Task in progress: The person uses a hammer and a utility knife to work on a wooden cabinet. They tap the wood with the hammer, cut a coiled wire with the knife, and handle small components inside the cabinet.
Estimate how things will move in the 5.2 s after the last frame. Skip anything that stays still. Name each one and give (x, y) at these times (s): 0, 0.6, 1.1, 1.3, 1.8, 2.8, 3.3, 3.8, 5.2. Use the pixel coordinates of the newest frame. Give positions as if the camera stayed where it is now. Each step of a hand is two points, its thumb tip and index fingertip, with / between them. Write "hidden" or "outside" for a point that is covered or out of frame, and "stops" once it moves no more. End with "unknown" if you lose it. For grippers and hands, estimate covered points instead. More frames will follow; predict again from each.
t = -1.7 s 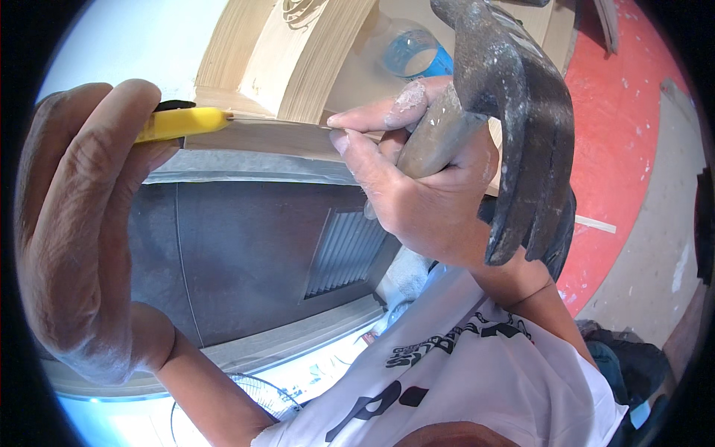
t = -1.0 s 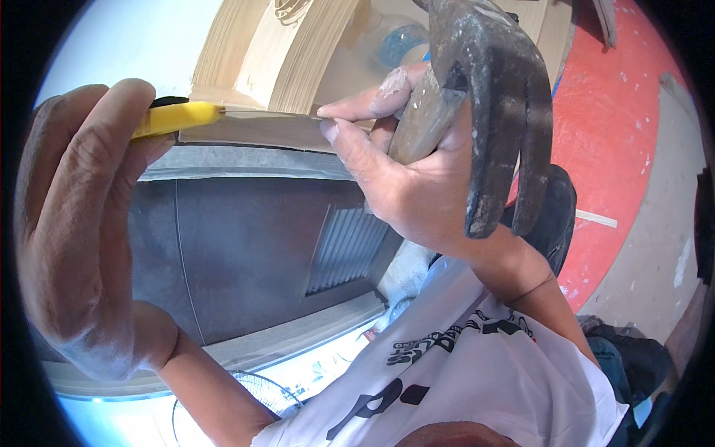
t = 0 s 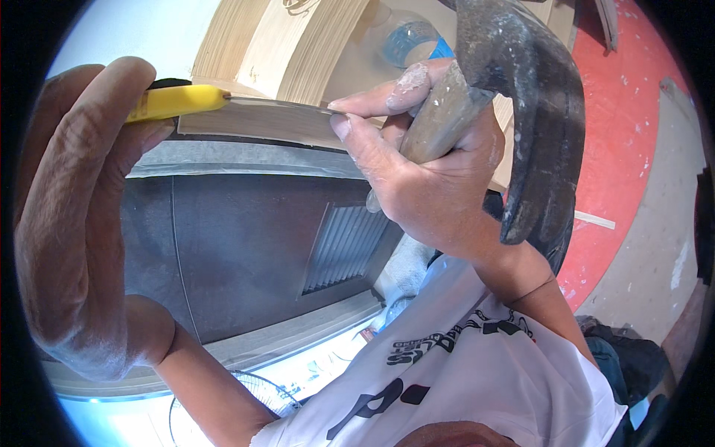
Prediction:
yellow utility knife: (192, 99) (205, 77) (201, 81) (202, 91) (208, 135) (205, 95) (203, 91) (225, 61) (220, 10)
claw hammer with wooden handle: (463, 97) (466, 94) (455, 94) (456, 97) (452, 125) (457, 99) (507, 173) (523, 230) (554, 234)
left hand: (163, 195)/(163, 147) (149, 179)/(158, 100) (127, 146)/(155, 67) (129, 136)/(157, 65) (150, 167)/(155, 87) (117, 152)/(148, 74) (118, 132)/(155, 64) (135, 74)/(163, 16) (221, 13)/(233, 11)

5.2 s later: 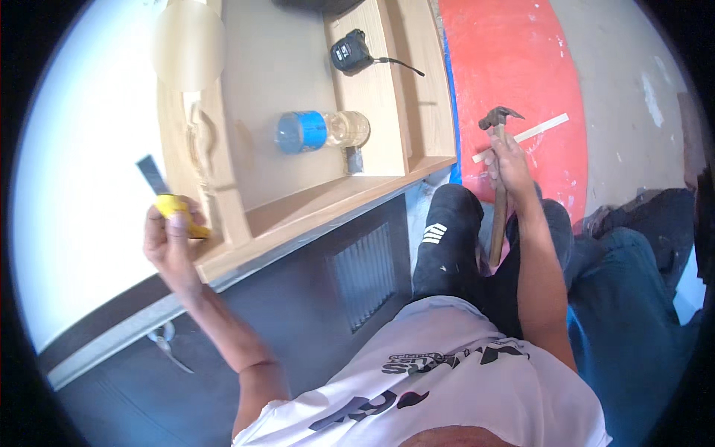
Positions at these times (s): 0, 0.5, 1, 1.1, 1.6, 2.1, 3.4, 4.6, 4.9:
yellow utility knife: (171, 206) (214, 180) (210, 231) (212, 246) (204, 245) (208, 256) (208, 255) (208, 263) (217, 262)
claw hammer with wooden handle: (500, 173) (505, 290) (432, 404) (420, 393) (422, 353) (435, 344) (459, 331) (464, 307) (467, 311)
left hand: (174, 209)/(178, 200) (210, 196)/(207, 184) (201, 252)/(200, 231) (201, 264)/(204, 240) (182, 268)/(188, 236) (187, 274)/(191, 251) (185, 275)/(182, 261) (185, 285)/(188, 258) (195, 293)/(195, 262)
right hand: (492, 135)/(488, 137) (506, 239)/(498, 241) (422, 384)/(448, 350) (412, 373)/(439, 341) (414, 339)/(442, 305) (424, 333)/(443, 308) (455, 316)/(464, 296) (458, 297)/(465, 281) (463, 300)/(468, 286)

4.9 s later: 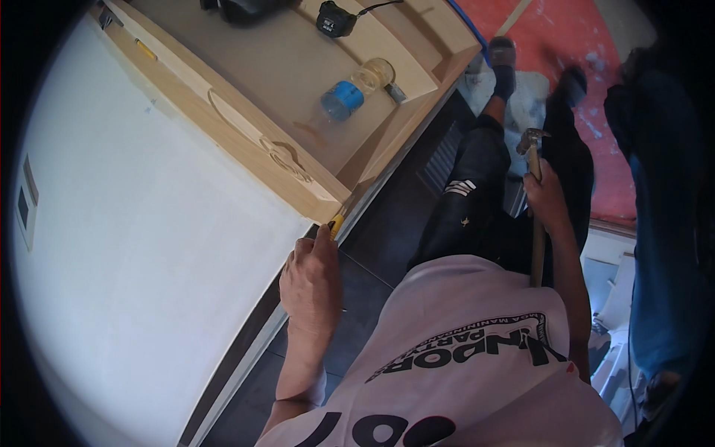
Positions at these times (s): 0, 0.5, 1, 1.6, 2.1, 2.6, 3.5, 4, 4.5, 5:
yellow utility knife: (336, 223) (335, 223) (335, 227) (326, 220) (329, 221) (330, 224) (328, 223) (319, 222) (320, 230) (320, 234)
claw hammer with wooden handle: (536, 184) (533, 184) (521, 184) (523, 187) (526, 191) (506, 191) (416, 202) (417, 192) (437, 186) (436, 185)
left hand: (331, 250)/(322, 231) (328, 247)/(320, 229) (328, 246)/(322, 233) (320, 237)/(314, 233) (324, 234)/(317, 234) (323, 238)/(318, 233) (320, 240)/(314, 227) (314, 240)/(309, 227) (312, 249)/(307, 233) (313, 252)/(308, 238)
right hand: (529, 176)/(531, 162) (524, 176)/(527, 161) (511, 176)/(513, 164) (514, 178)/(514, 170) (517, 177)/(517, 172) (498, 180)/(500, 168) (405, 205)/(411, 183) (407, 198)/(414, 182) (424, 190)/(435, 172) (424, 187)/(433, 169)

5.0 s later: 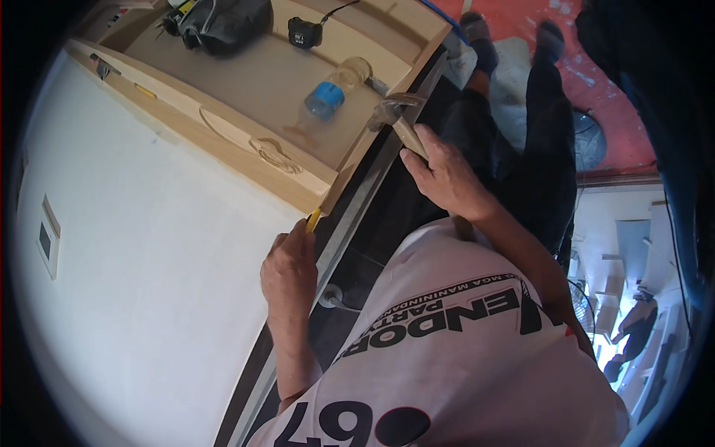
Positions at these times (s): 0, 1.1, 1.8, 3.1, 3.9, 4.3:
yellow utility knife: (314, 219) (317, 219) (312, 218) (267, 233) (227, 177) (203, 170)
claw hammer with wooden handle: (417, 149) (478, 151) (517, 153) (204, 61) (150, 76) (153, 69)
left hand: (309, 237)/(304, 225) (313, 236)/(307, 223) (306, 235)/(301, 222) (273, 250)/(279, 230) (223, 194)/(234, 167) (225, 174)/(216, 176)
right hand: (404, 153)/(411, 135) (466, 144)/(468, 124) (506, 137)/(504, 137) (207, 94)/(177, 71) (146, 91)/(136, 84) (205, 191)/(212, 173)

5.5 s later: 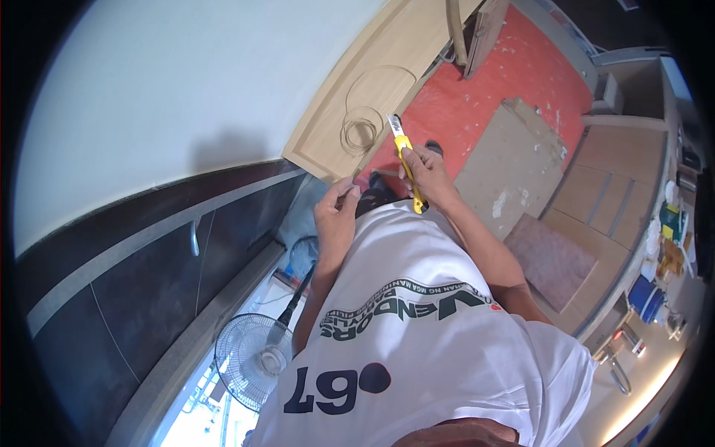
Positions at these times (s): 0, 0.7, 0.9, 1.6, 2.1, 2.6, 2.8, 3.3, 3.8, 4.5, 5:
yellow utility knife: (406, 159) (401, 180) (401, 186) (417, 179) (409, 181) (402, 181) (405, 174) (431, 159) (431, 111) (425, 107) (425, 104)
left hand: (355, 191)/(351, 181) (342, 184)/(338, 175) (338, 177)/(334, 168) (319, 178)/(315, 169) (325, 181)/(320, 171) (330, 179)/(326, 171) (332, 175)/(329, 166) (359, 115)/(356, 112) (401, 71)/(384, 84) (395, 76)/(385, 82) (394, 76)/(390, 83)
right hand: (404, 150)/(399, 164) (405, 188)/(391, 162) (410, 194)/(390, 169) (424, 177)/(409, 161) (413, 178)/(400, 177) (409, 186)/(395, 165) (413, 178)/(400, 160) (438, 165)/(426, 148) (437, 118)/(431, 104) (430, 119)/(429, 101) (429, 116)/(429, 96)

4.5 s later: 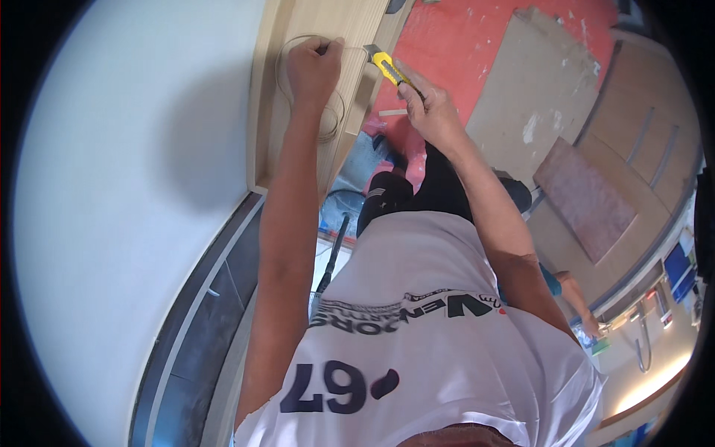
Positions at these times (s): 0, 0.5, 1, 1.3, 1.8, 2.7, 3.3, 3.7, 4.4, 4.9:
yellow utility knife: (393, 74) (390, 72) (388, 72) (390, 70) (391, 77) (383, 75) (381, 80) (380, 83) (377, 85) (376, 87)
coiled thin beige strip: (331, 112) (331, 116) (327, 117) (332, 117) (330, 120) (325, 123) (320, 129) (319, 132) stops
left hand: (341, 43)/(333, 53) (338, 45)/(338, 54) (334, 46)/(334, 55) (335, 47)/(336, 56) (334, 50)/(335, 59) (327, 58)/(326, 67) (319, 63)/(318, 73) (315, 67)/(315, 78) (310, 72)/(310, 84) (306, 77)/(307, 89)
right hand: (403, 90)/(397, 64) (400, 88)/(393, 60) (403, 89)/(395, 64) (402, 90)/(394, 67) (404, 95)/(397, 69) (396, 92)/(389, 66) (395, 100)/(388, 75) (393, 102)/(385, 78) (390, 106)/(383, 79) (388, 107)/(382, 81)

